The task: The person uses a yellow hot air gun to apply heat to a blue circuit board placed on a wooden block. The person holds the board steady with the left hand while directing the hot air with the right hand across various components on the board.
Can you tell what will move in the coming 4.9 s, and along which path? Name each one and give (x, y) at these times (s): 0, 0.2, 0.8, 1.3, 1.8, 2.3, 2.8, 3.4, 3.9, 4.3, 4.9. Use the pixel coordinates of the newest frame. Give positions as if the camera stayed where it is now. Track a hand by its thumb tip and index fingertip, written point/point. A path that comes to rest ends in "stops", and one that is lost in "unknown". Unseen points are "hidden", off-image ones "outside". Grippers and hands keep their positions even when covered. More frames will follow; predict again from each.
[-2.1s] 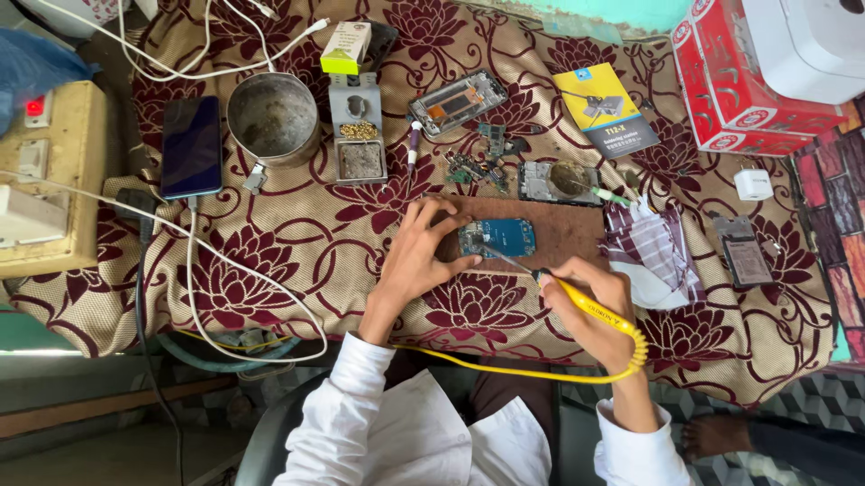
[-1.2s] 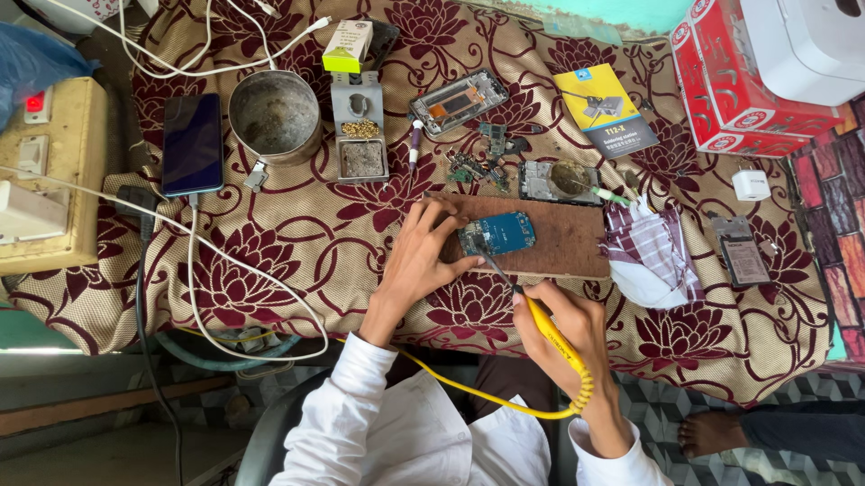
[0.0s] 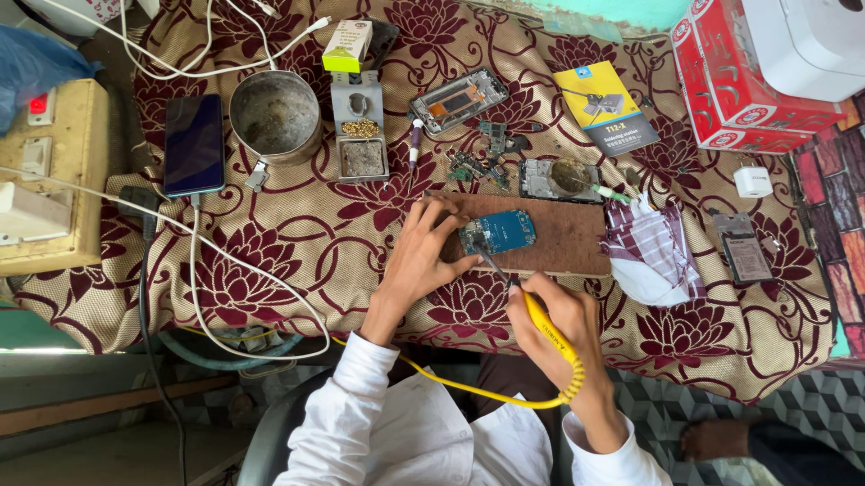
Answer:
yellow soldering iron with coiled cord: (538, 316) (540, 315) (535, 312) (531, 314) (519, 315) (555, 310) (567, 280) (554, 177) (559, 182) (557, 169) (557, 180)
right hand: (513, 291)/(524, 304) (515, 288)/(526, 302) (512, 296)/(522, 291) (509, 294)/(522, 302) (500, 294)/(510, 296) (535, 286)/(540, 289) (541, 263)/(540, 270) (521, 188)/(536, 199) (524, 197)/(534, 202) (526, 178)/(536, 195) (522, 191)/(534, 203)

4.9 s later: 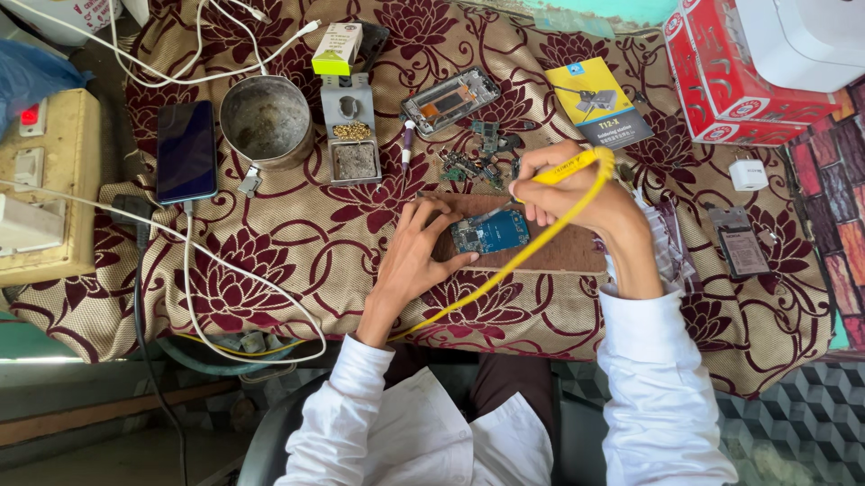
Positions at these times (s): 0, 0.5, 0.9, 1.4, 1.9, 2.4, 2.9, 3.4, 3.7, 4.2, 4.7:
yellow soldering iron with coiled cord: (547, 178) (547, 170) (559, 179) (565, 171) (565, 190) (576, 188) (574, 191) (575, 195) (586, 214) (621, 261) (621, 266)
right hand: (513, 190)/(526, 202) (509, 181)/(521, 194) (522, 194)/(527, 200) (529, 182)/(542, 197) (527, 203)/(534, 203) (539, 194)/(543, 208) (535, 199)/(538, 208) (537, 201)/(540, 208) (550, 220)/(542, 211) (588, 250)/(592, 251) (587, 251)/(591, 257)

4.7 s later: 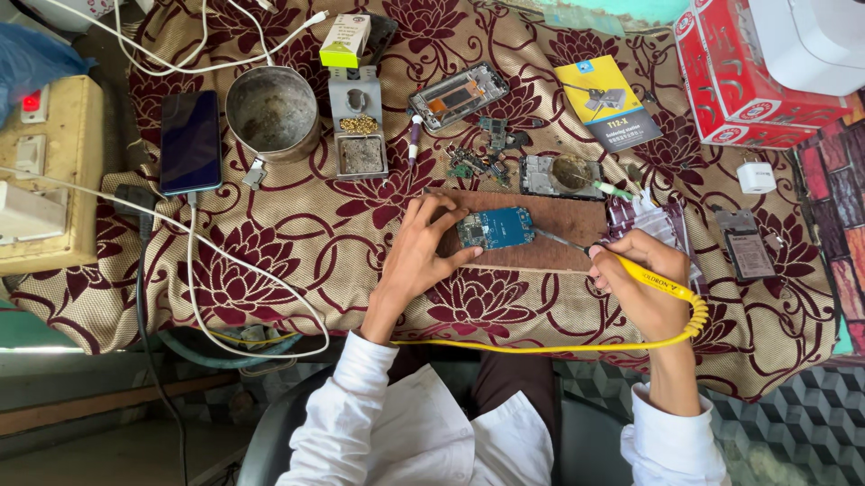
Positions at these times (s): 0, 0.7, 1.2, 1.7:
yellow soldering iron with coiled cord: (630, 267) (626, 267) (629, 250) (623, 227)
right hand: (596, 252)/(600, 257) (594, 255)/(599, 261) (596, 240)/(602, 252) (589, 226)/(601, 235)

